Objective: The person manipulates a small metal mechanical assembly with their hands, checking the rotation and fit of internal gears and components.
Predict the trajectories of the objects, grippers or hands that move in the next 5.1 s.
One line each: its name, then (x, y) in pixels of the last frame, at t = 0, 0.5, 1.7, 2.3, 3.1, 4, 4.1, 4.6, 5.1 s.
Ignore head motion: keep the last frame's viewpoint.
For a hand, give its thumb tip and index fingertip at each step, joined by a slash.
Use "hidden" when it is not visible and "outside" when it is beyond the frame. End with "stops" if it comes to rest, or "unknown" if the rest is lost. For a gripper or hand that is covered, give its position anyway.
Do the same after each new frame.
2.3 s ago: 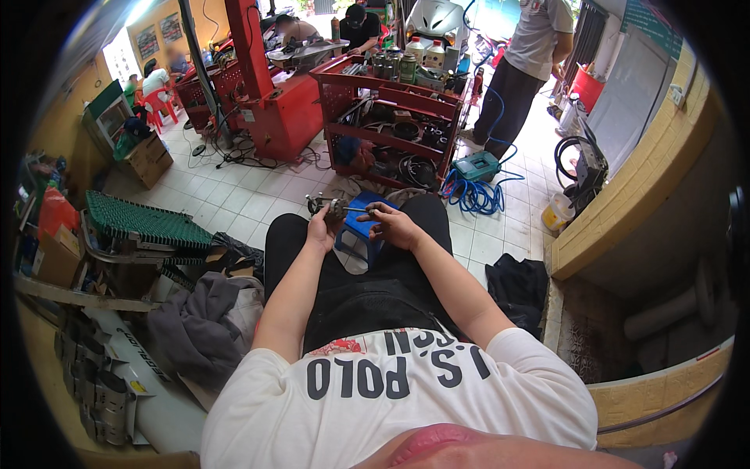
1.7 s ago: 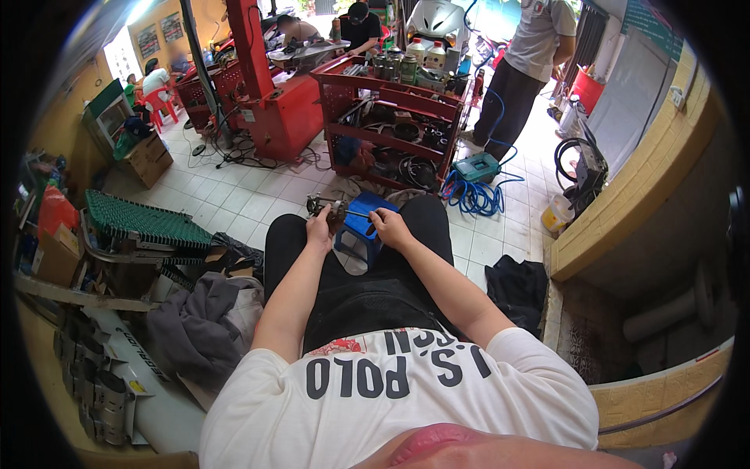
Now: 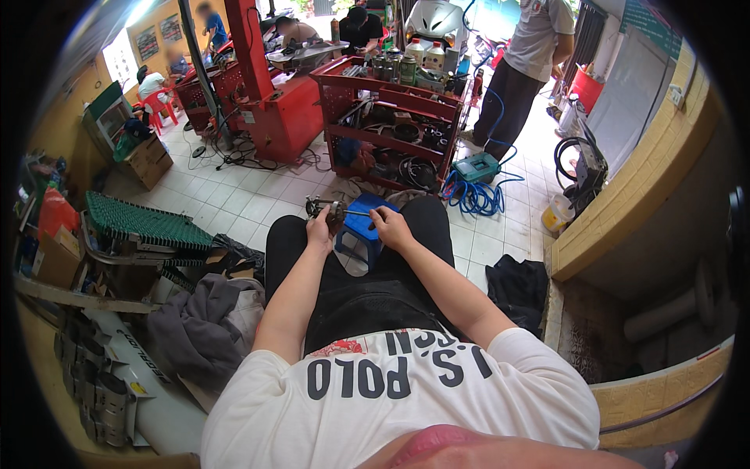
right hand: (369, 214)/(373, 216) (369, 213)/(371, 215) (361, 220)/(366, 219) (366, 220)/(371, 216) (368, 218)/(373, 217) (368, 219)/(372, 221) (367, 217)/(369, 217) (368, 213)/(370, 219) (367, 212)/(375, 199)

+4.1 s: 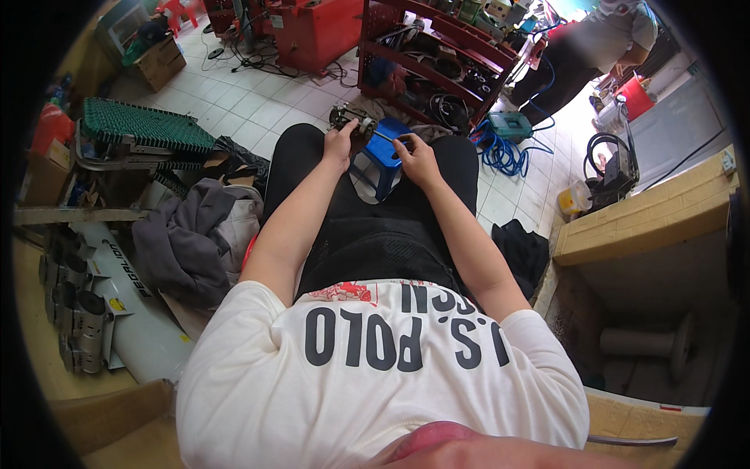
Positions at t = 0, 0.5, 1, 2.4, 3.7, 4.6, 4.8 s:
metal gear and shaft assembly: (359, 124) (359, 123) (351, 119) (380, 140) stops
left hand: (354, 120)/(360, 121) (355, 120)/(363, 122) (358, 121)/(350, 126) (378, 148)/(375, 141) stops
right hand: (397, 142)/(398, 143) (399, 138)/(398, 146) (397, 137)/(410, 126) (391, 146)/(394, 146) stops

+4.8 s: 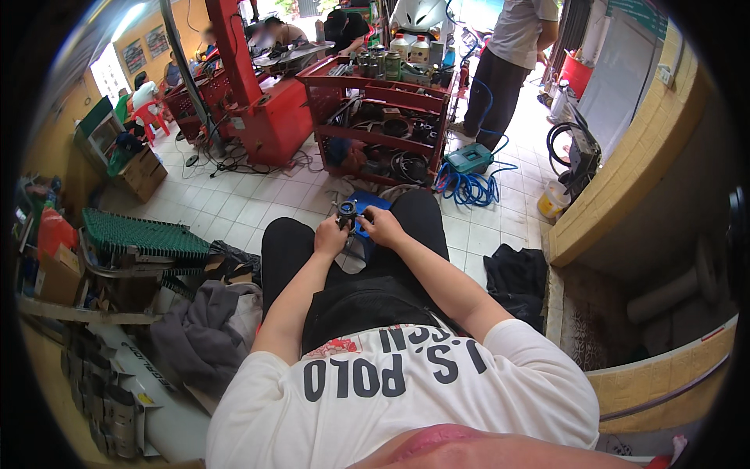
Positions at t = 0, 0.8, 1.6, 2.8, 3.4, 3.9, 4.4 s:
left hand: (349, 222)/(343, 219) (347, 224)/(343, 221) (348, 231)/(352, 219) stops

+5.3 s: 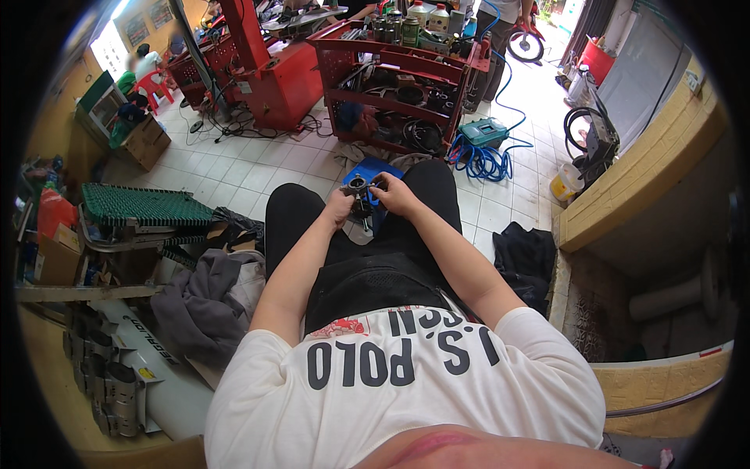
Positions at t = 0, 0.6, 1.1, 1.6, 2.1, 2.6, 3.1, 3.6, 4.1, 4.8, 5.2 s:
metal gear and shaft assembly: (359, 192) (352, 174) (354, 136) (366, 130) (361, 131) (370, 132) (374, 126) (382, 127) (384, 131) (368, 146) (366, 149)
left hand: (357, 198)/(365, 189) (352, 176)/(359, 171) (354, 142)/(357, 135) (362, 132)/(366, 129) (356, 133)/(359, 130) (363, 138)/(366, 134) (370, 135)/(372, 135) (377, 130)/(379, 134) (381, 134)/(382, 138) (369, 144)/(371, 148) (366, 151)/(369, 149)
right hand: (371, 181)/(372, 186) (367, 165)/(368, 166) (360, 116)/(366, 127) (373, 123)/(372, 124) (368, 121)/(367, 126) (377, 126)/(376, 130) (379, 117)/(379, 125) (388, 117)/(389, 124) (387, 119)/(388, 126) (376, 131)/(377, 135) (374, 132)/(375, 139)

